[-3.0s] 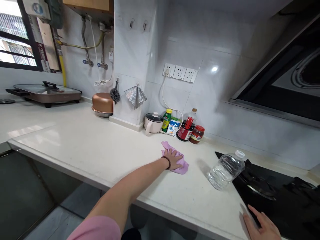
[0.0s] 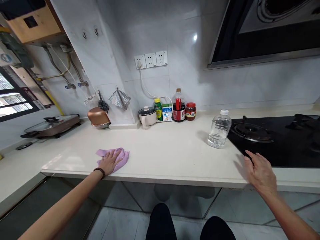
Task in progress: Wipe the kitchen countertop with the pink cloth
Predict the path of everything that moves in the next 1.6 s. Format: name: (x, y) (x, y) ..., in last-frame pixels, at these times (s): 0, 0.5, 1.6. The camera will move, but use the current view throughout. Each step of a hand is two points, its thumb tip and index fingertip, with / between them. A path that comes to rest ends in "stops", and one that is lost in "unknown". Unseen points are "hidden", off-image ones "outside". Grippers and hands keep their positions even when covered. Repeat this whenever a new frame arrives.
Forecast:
pink cloth: hidden (168, 155) (177, 129)

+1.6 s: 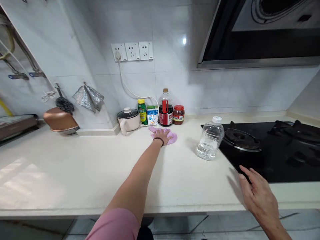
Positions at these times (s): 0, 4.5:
pink cloth: (163, 135) (101, 152)
left hand: (173, 136)/(168, 130) (113, 150)/(110, 143)

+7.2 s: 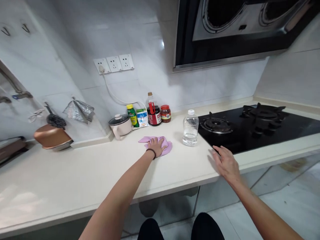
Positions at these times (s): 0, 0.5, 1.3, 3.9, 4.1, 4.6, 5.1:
pink cloth: (157, 145) (177, 158) (172, 155) (168, 171) (191, 167) (203, 162) (146, 151)
left hand: (167, 146)/(163, 138) (188, 163)/(184, 151) (178, 152)/(177, 145) (176, 182)/(183, 174) (200, 177)/(207, 171) (213, 170)/(217, 162) (154, 153)/(156, 146)
right hand: (215, 153)/(213, 148) (219, 153)/(217, 143) (216, 152)/(214, 145) (214, 154)/(212, 141) (221, 153)/(220, 142) (221, 152)/(218, 143) (217, 152)/(216, 144)

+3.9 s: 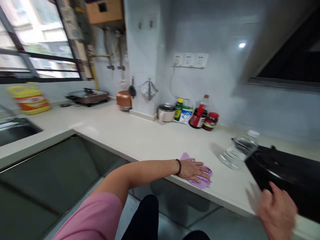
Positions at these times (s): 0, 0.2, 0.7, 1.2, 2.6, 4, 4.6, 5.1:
pink cloth: (196, 171) (222, 184) (239, 189) (180, 144) (150, 139) stops
clear plastic bottle with white cap: (239, 151) (239, 151) (239, 151) (239, 151) (239, 151) (235, 155) (222, 149) (208, 141)
left hand: (201, 185)/(210, 184) (230, 200)/(240, 200) (250, 205)/(259, 202) (187, 150)/(190, 146) (158, 141)/(160, 137) stops
right hand: (261, 192)/(264, 177) (273, 196)/(277, 185) (273, 195)/(273, 184) (266, 192)/(269, 184) (250, 186)/(266, 179) (239, 161)/(240, 147) (222, 155)/(226, 141) (203, 142)/(214, 133)

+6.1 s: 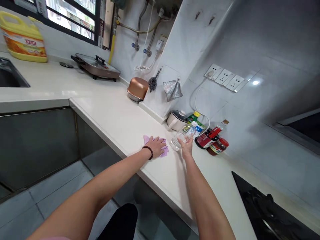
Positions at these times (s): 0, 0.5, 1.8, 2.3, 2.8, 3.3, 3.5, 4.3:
pink cloth: (156, 145) (156, 146) (191, 148) (208, 159) (237, 218) (228, 183) (224, 172) (228, 185)
left hand: (165, 150)/(166, 146) (165, 153)/(168, 148) (200, 153)/(199, 148) (216, 166)/(215, 161) (251, 239)/(254, 230) (239, 194)/(239, 189) (234, 180)/(233, 176) (239, 197)/(238, 191)
right hand: (178, 138)/(191, 134) (252, 218)/(263, 209) outside/(260, 237) outside/(261, 239) outside outside outside outside

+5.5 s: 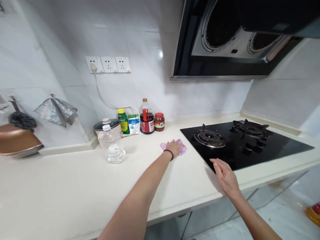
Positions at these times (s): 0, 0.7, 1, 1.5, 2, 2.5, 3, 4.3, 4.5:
pink cloth: (174, 147) (150, 139) (136, 144) (138, 144) (172, 150) (166, 155) (140, 152) (183, 171) (152, 158)
left hand: (182, 150)/(184, 146) (157, 139)/(156, 135) (143, 140)/(141, 137) (145, 142)/(141, 138) (179, 151)/(176, 143) (172, 157)/(170, 149) (147, 150)/(145, 145) (193, 176)/(190, 163) (159, 160)/(157, 152)
right hand: (215, 165)/(210, 161) (215, 165)/(211, 162) (214, 164)/(210, 162) (213, 165)/(209, 162) (213, 164)/(208, 162) (214, 164)/(208, 162) (226, 164)/(217, 158) (224, 163)/(215, 158) (223, 163)/(214, 158)

